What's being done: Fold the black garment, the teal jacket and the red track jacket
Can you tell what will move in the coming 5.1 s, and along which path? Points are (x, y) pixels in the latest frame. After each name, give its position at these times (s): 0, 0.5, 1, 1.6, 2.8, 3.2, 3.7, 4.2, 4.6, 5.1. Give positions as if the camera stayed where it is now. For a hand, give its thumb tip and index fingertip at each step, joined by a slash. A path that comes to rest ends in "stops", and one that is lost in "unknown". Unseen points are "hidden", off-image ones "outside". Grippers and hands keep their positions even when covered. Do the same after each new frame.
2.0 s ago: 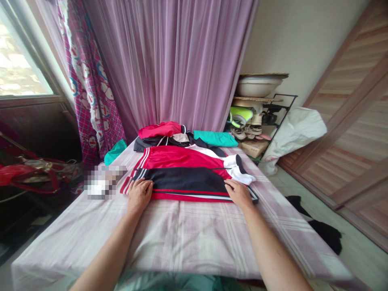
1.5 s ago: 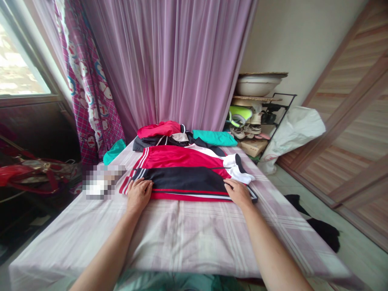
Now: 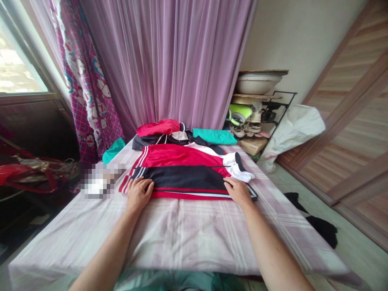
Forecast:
red, black and white track jacket: (185, 169) (185, 169) (185, 169) (185, 169) (186, 168) (188, 174) (188, 174) (188, 174) (186, 177) (183, 182)
left hand: (152, 183)/(153, 182) (152, 184)/(153, 183) (152, 184)/(153, 183) (152, 184)/(154, 183) (137, 189)/(147, 187) (134, 192)/(142, 194) (140, 193)/(145, 190) (164, 157)/(165, 157) (162, 158)/(158, 153) (162, 159)/(160, 154)
right hand: (226, 183)/(222, 180) (226, 182)/(222, 179) (226, 182)/(222, 180) (228, 181)/(223, 179) (238, 192)/(227, 188) (241, 196)/(233, 197) (234, 197)/(232, 197) (203, 157)/(200, 159) (190, 147)/(189, 146) (191, 146)/(192, 148)

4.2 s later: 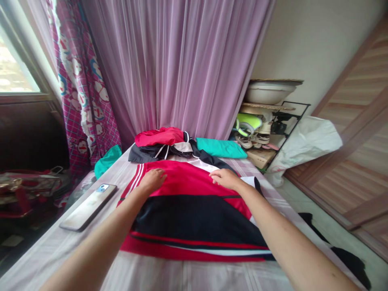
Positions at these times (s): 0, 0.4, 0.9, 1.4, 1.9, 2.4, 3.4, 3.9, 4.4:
red, black and white track jacket: (194, 197) (190, 198) (186, 203) (187, 197) stops
left hand: (165, 175)/(166, 173) (162, 173)/(158, 166) stops
right hand: (213, 176)/(208, 178) (195, 161)/(194, 159) (195, 158)/(196, 161) (184, 174)/(185, 168) (189, 182)/(184, 181) stops

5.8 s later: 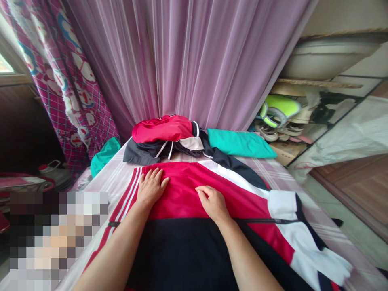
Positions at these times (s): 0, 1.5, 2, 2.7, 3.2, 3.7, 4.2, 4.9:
right hand: (200, 190)/(194, 190) (200, 190)/(194, 190) (201, 190)/(196, 183) (205, 189)/(201, 185) (206, 190)/(201, 184) (209, 187)/(204, 182) (206, 188)/(201, 184) (207, 188)/(201, 184)

